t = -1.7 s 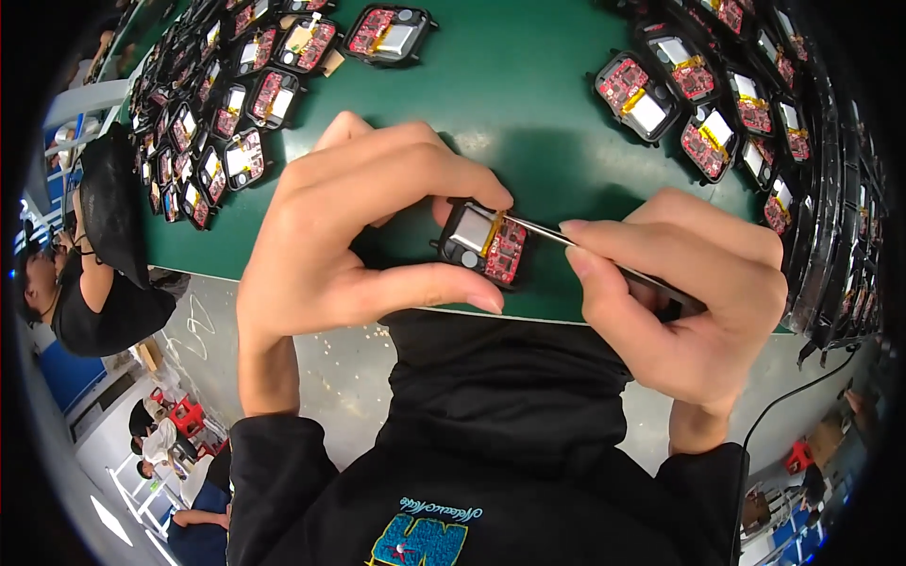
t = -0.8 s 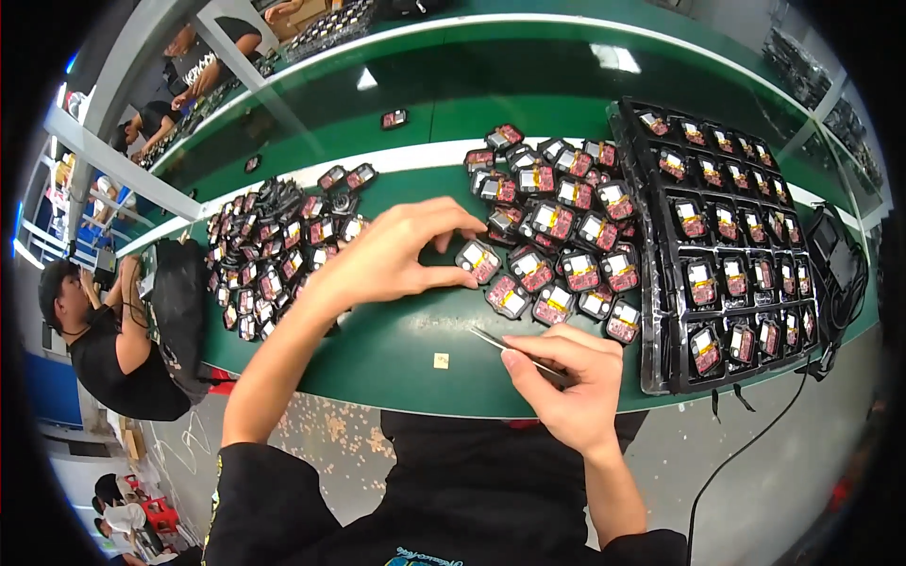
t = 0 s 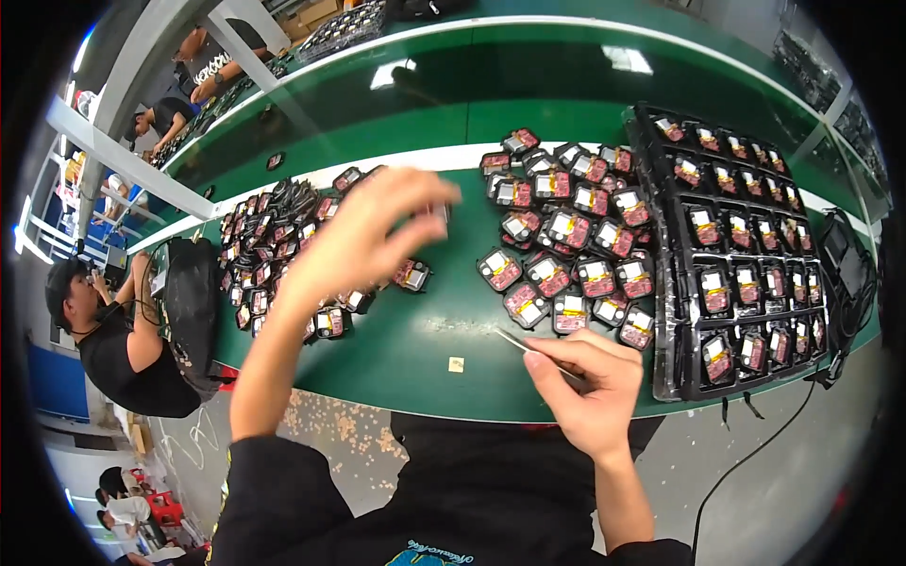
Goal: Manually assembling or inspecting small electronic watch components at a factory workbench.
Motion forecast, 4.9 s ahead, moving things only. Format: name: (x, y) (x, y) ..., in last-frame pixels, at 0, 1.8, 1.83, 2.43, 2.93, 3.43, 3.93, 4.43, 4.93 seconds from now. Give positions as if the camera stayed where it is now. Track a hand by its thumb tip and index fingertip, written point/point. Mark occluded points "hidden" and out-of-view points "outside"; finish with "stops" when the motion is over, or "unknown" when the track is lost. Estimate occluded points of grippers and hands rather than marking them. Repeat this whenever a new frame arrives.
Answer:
metal tweezers: (542, 357) (508, 352) (508, 351) (527, 371) (518, 380) (510, 374) (506, 376) stops
black watch case with red circuit board: (432, 216) (412, 367) (413, 369) (462, 379) (466, 375) (468, 373) (465, 375) (463, 378) (461, 381)
left hand: (437, 234)/(450, 204) (411, 386)/(414, 337) (414, 387)/(417, 338) (456, 412)/(453, 355) stops
right hand: (529, 357)/(531, 338) (503, 358)/(505, 352) (503, 357)/(505, 351) (520, 376)/(522, 367) (519, 380)/(509, 367) (521, 382)/(510, 362) (518, 383)/(507, 363) stops

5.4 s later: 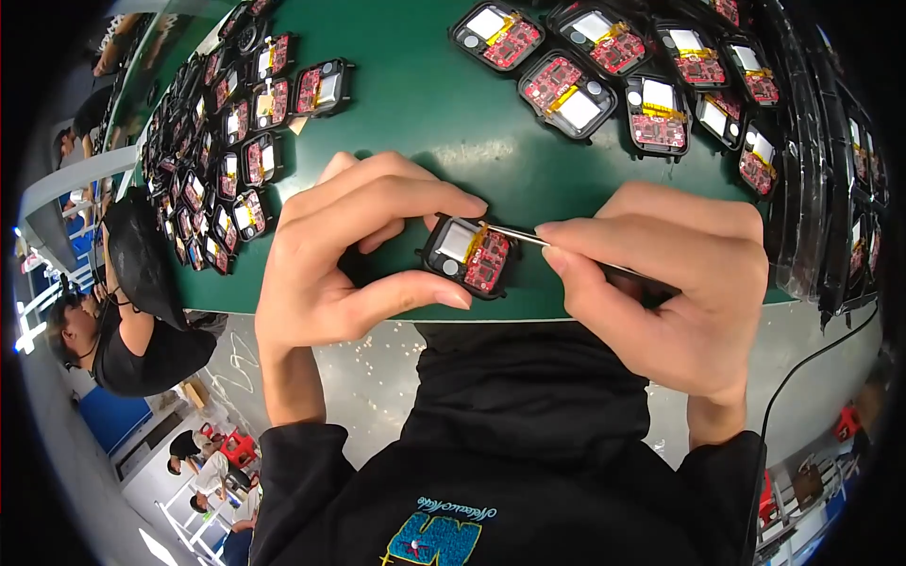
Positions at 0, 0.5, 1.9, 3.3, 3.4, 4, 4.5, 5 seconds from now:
metal tweezers: (573, 253) (574, 256) (573, 260) (594, 235) (597, 232) (609, 191) (617, 201) (605, 199)
black watch case with red circuit board: (470, 255) (466, 258) (462, 260) (469, 231) (471, 232) outside hidden hidden
left hand: (467, 326)/(447, 204) (468, 328)/(447, 214) (467, 330)/(441, 214) (473, 259)/(472, 184) (476, 264)/(475, 192) outside (466, 12)/outside (335, 94)/(312, 37)
right hand: (577, 247)/(555, 233) (573, 247)/(549, 231) (572, 253)/(551, 244) (581, 229)/(579, 200) (581, 229)/(581, 197) (581, 194)/(588, 169) (595, 192)/(597, 170) (587, 199)/(586, 165)

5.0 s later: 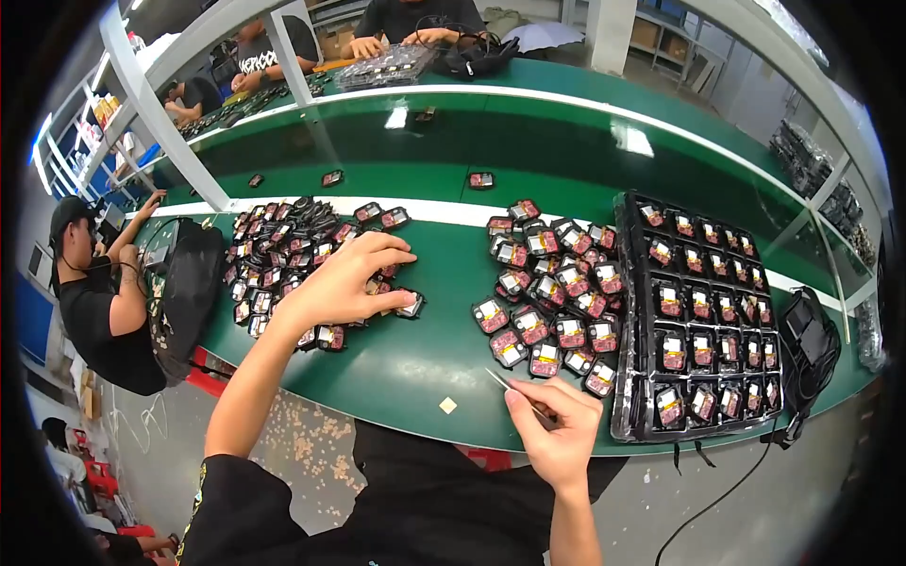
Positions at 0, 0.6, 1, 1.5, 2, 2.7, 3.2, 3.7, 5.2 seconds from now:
black watch case with red circuit board: (408, 303) (442, 291) (548, 287) (579, 268) (582, 270) (582, 270) (582, 270) (582, 270) hidden
black watch case with red circuit board: (481, 180) (481, 180) (481, 180) (481, 180) (527, 185) (469, 226) (418, 266) (433, 277) (433, 277)
left hand: (408, 303)/(409, 260) (441, 327)/(453, 275) (525, 316)/(561, 257) (567, 282)/(591, 246) (526, 197)/(539, 175) (424, 281)/(442, 260) (427, 285)/(443, 257) outside unknown

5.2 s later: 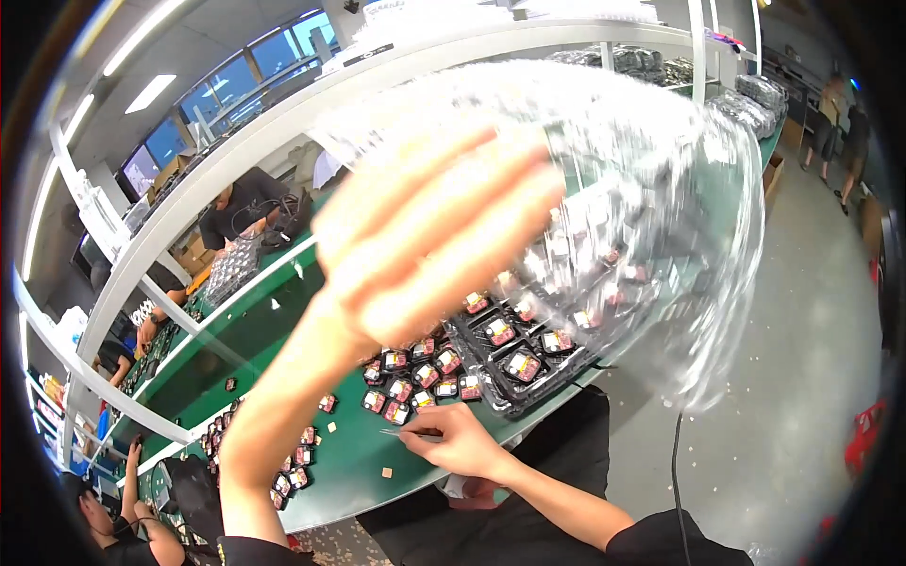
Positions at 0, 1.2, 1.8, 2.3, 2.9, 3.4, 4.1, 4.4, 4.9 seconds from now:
metal tweezers: (413, 434) (410, 441) (405, 442) (411, 441) (412, 442) (414, 445) (412, 454) (383, 452) (384, 452)
black watch case with red circuit board: (247, 360) (247, 360) hidden hidden hidden (346, 307) hidden hidden hidden
black watch case with red circuit board: (231, 383) (231, 383) (231, 383) (231, 383) (231, 383) (231, 383) (269, 361) (275, 355) hidden
clear plastic tray: (595, 212) (498, 160) (492, 230) (519, 274) (531, 287) stops
left hand: (492, 212)/(516, 179) (305, 54)/(298, 50) (421, 138)/(425, 144) (453, 167)/(459, 176) (444, 193)/(432, 201) (361, 303)/(345, 300) (282, 358)/(279, 346) (282, 359)/(278, 352) (282, 361)/(282, 361)
right hand: (404, 440)/(403, 436) (402, 445)/(399, 439) (403, 447)/(401, 443) (407, 448)/(403, 442) (407, 445)/(403, 436) (409, 450)/(409, 442) (409, 455)/(400, 446) (385, 460)/(375, 446) (360, 379)/(371, 316)

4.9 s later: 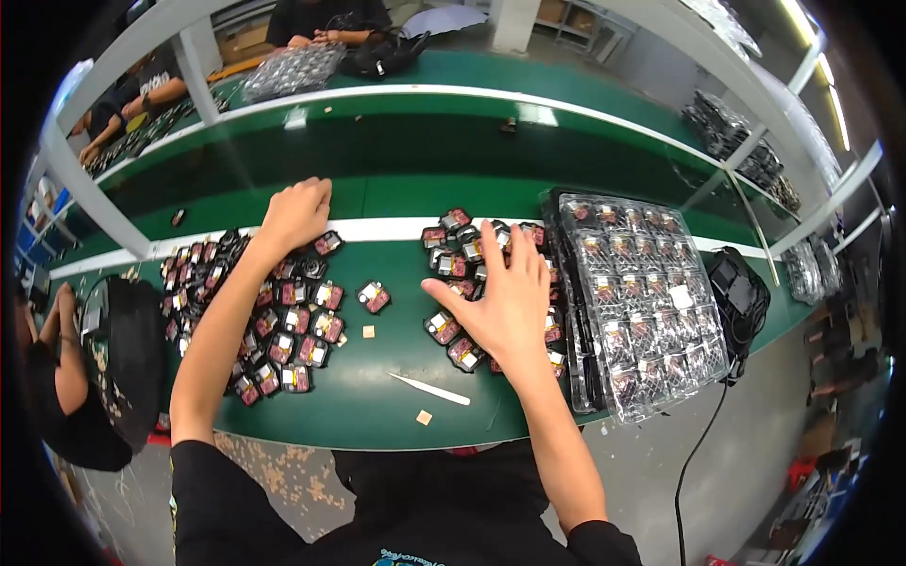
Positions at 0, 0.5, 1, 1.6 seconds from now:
black watch case with red circuit board: hidden (486, 258) (485, 266) (641, 248)
left hand: (318, 202)/(318, 202) (392, 292)/(386, 279) (398, 316)/(386, 292) (383, 314)/(384, 283)
right hand: (435, 287)/(489, 227) (450, 285)/(475, 245) (466, 287)/(476, 262) (631, 256)/(643, 258)

